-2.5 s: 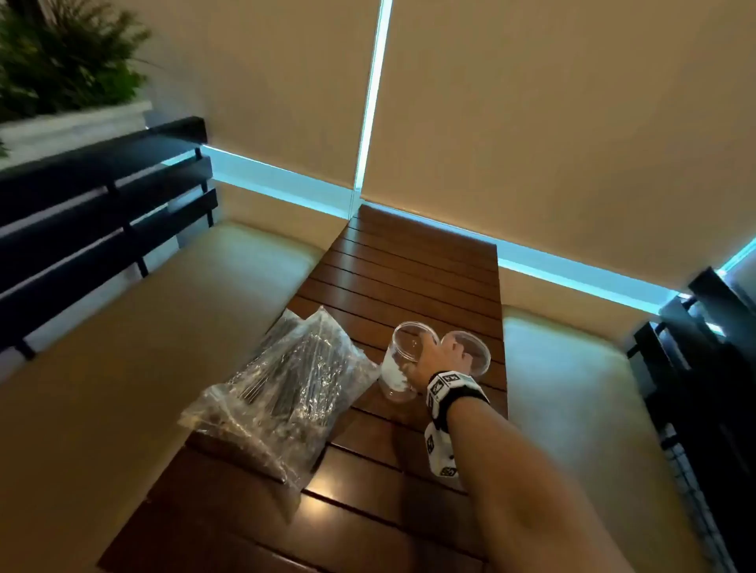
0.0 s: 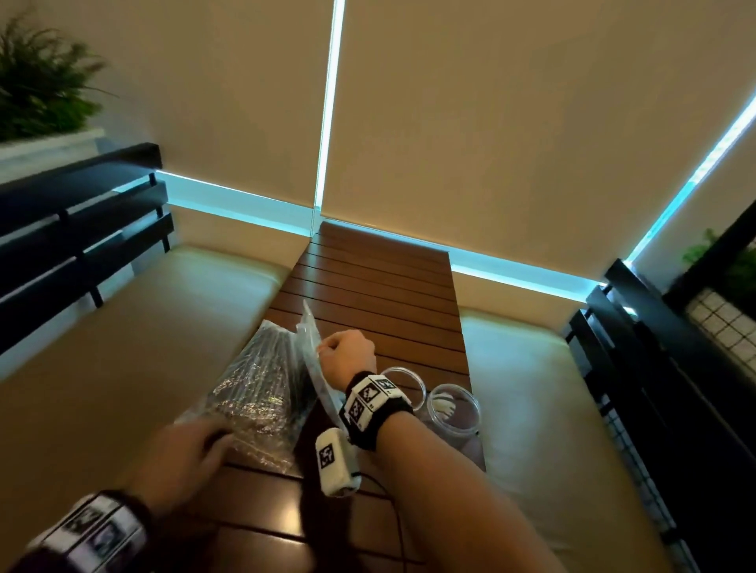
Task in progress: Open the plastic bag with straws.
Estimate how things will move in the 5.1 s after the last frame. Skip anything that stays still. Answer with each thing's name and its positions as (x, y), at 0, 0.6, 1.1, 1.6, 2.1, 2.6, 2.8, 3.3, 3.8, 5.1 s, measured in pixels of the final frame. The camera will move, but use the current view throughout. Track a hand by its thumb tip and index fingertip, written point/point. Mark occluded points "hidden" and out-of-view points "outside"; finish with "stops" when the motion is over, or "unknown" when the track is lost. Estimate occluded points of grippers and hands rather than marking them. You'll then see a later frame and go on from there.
clear plastic bag of black straws: hidden (343, 371) (337, 379) (334, 388) (332, 379) (327, 383) (326, 380) (327, 381) (324, 377) (325, 374)

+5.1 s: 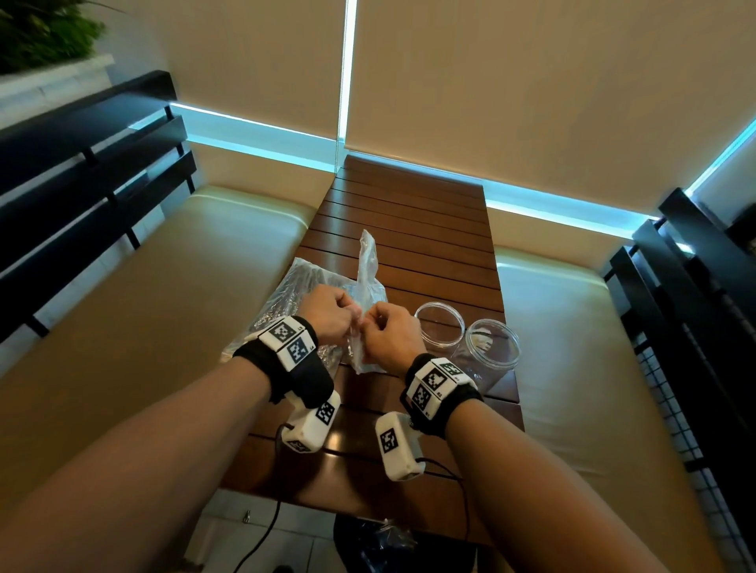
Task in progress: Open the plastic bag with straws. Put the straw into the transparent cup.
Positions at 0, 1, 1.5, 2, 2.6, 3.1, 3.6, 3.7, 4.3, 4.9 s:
clear plastic bag of black straws: (366, 307) (388, 311) (401, 284) (384, 270) (367, 294) (387, 298) (380, 321) (386, 342) stops
bundle of wrapped black straws: hidden hidden hidden hidden (366, 282) (397, 283) (443, 219) (433, 215) (412, 202) (442, 224)
left hand: (357, 310)/(356, 318) (357, 292)/(374, 259) (365, 274)/(399, 241) (346, 256)/(387, 234) (337, 287)/(367, 257) (369, 279)/(385, 245) (363, 285)/(375, 281) (378, 264)/(387, 263) (411, 233)/(393, 237) (445, 243)/(437, 242)
right hand: (362, 320)/(364, 330) (412, 299)/(416, 298) (372, 291)/(378, 293) (364, 277)/(369, 277) (352, 306)/(353, 315) (392, 314)/(402, 323) (425, 278)/(440, 283) (413, 274)/(426, 275) (473, 178)/(471, 174) (473, 124)/(446, 143)

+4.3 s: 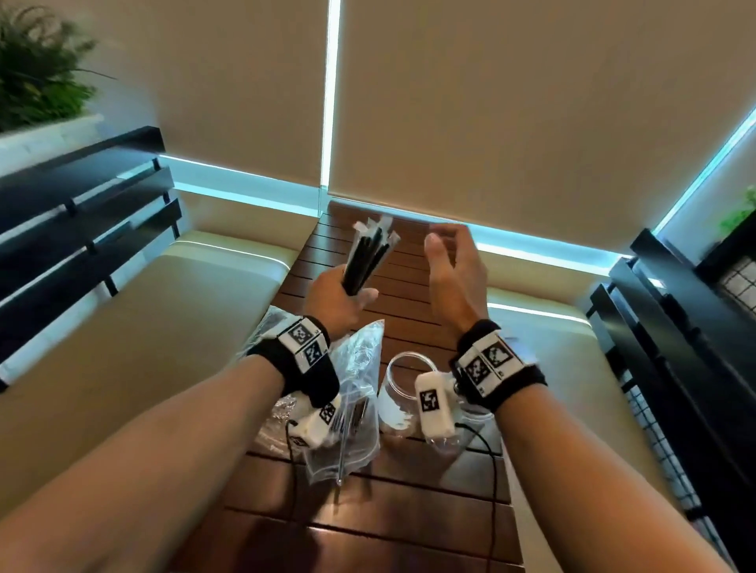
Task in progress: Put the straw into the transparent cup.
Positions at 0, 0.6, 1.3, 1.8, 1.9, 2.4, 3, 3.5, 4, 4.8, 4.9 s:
clear plastic bag of black straws: (350, 402) (350, 402) (350, 402) (350, 402) (350, 402) (350, 402) (342, 401) (341, 370) (317, 363) (340, 345) (338, 348)
bundle of wrapped black straws: (361, 267) (393, 287) (419, 261) (454, 322) (447, 329) (408, 359) (390, 350) stops
left hand: (375, 287)/(356, 293) (409, 298)/(401, 297) (408, 308)/(390, 314) (392, 394)/(412, 370) (395, 395)/(416, 385) (385, 392)/(387, 394) (335, 392)/(339, 379) (356, 315)/(360, 319) (335, 309)/(349, 311) (334, 309)/(334, 314) (333, 307)/(334, 311)
right hand: (429, 238)/(428, 232) (421, 190)/(399, 207) (400, 242)/(411, 252) (461, 303)/(458, 319) (454, 309)/(451, 326) (402, 360)/(425, 351) (369, 338)/(377, 351) (347, 375)/(351, 383) (318, 361)/(317, 355) (336, 366)/(360, 372) (351, 378)/(374, 384)

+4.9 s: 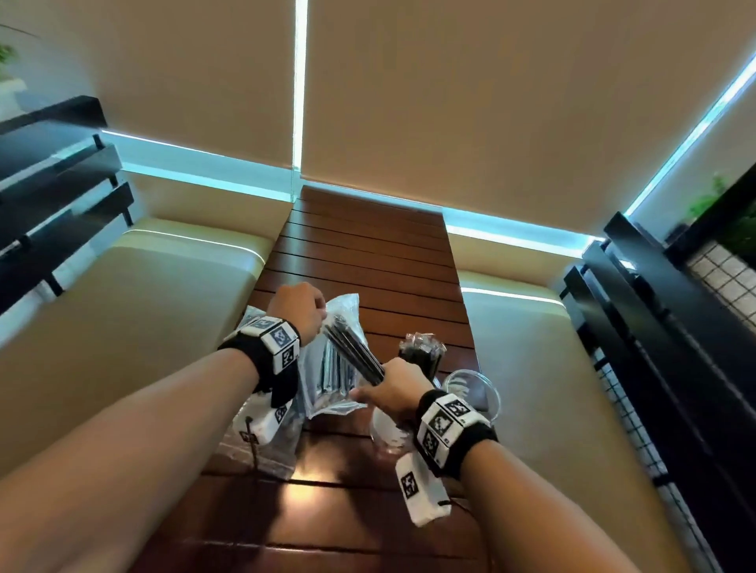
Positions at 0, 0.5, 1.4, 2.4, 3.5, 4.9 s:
clear plastic bag of black straws: (332, 358) (344, 391) stops
bundle of wrapped black straws: (356, 352) (370, 284) (366, 270) (395, 287) (384, 246) (428, 367)
single wrapped black straw: hidden hidden hidden (304, 291) (373, 316) hidden
left hand: (324, 313)/(325, 317) (353, 331)/(371, 320) (379, 280)/(360, 301) (304, 306)/(295, 292) (324, 242)/(321, 265) (381, 409)/(398, 412)
right hand: (350, 392)/(374, 396) (373, 330)/(385, 352) (386, 180)/(376, 197) (477, 250)/(485, 277) (423, 274)/(416, 330) (412, 346)/(420, 363)

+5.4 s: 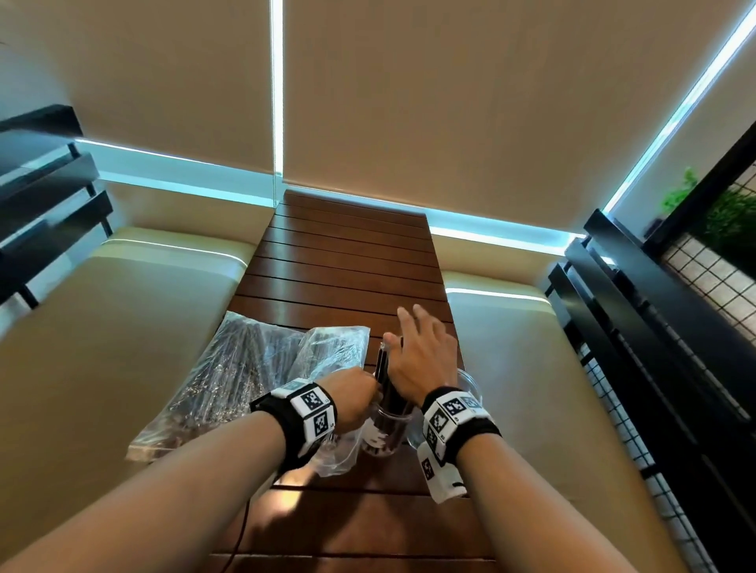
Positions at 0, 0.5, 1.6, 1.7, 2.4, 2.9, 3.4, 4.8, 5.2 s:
clear plastic bag of black straws: (332, 386) (329, 398) (314, 390) (314, 389) (325, 379) (318, 366) (329, 371) stops
bundle of wrapped black straws: hidden hidden hidden hidden (335, 366) (345, 346) (348, 290) (413, 309) (400, 346)
left hand: (374, 402)/(372, 409) (315, 415)/(317, 372) (300, 362)/(310, 365) (298, 359)/(311, 361) (315, 340)/(309, 351) (301, 316)/(299, 330) (340, 324)/(354, 310) (457, 302)/(425, 309) (418, 367)/(409, 358)
right hand: (388, 333)/(402, 309) (385, 343)/(389, 333) (295, 418)/(296, 395) (300, 412)/(299, 396) (326, 398)/(324, 398) (355, 379)/(358, 374) (363, 343)/(365, 328) (398, 388)/(419, 342) (417, 381)/(416, 342)

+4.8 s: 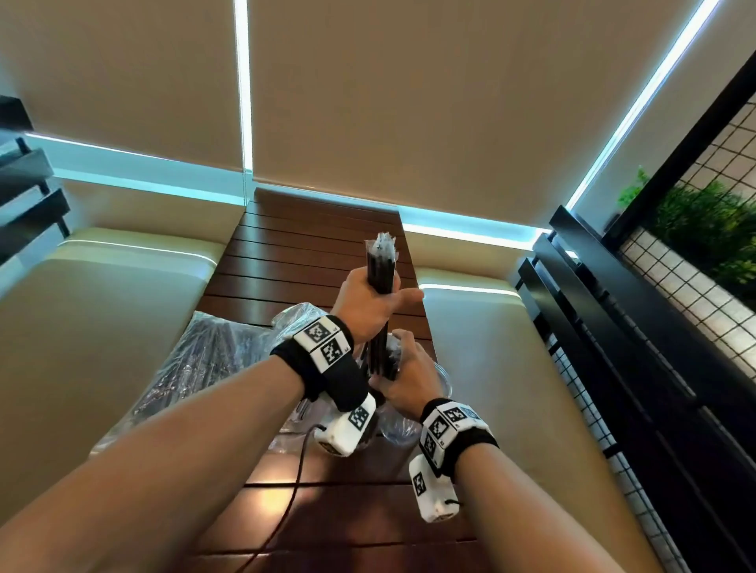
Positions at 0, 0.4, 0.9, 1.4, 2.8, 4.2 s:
clear plastic bag of black straws: (298, 360) (298, 360) (298, 360) (298, 360) (264, 385) (269, 381)
bundle of wrapped black straws: (379, 301) (369, 339) hidden hidden hidden hidden
left hand: (421, 293)/(391, 301) (388, 359)/(378, 350) (363, 381)/(360, 346) (332, 425)/(338, 357) (282, 309)/(295, 308) (286, 341)/(298, 313)
right hand: (368, 380)/(388, 335) (386, 372)/(386, 335) (354, 351)/(358, 327) (355, 346)/(358, 327) (266, 389)/(273, 395) (328, 332)/(328, 329)

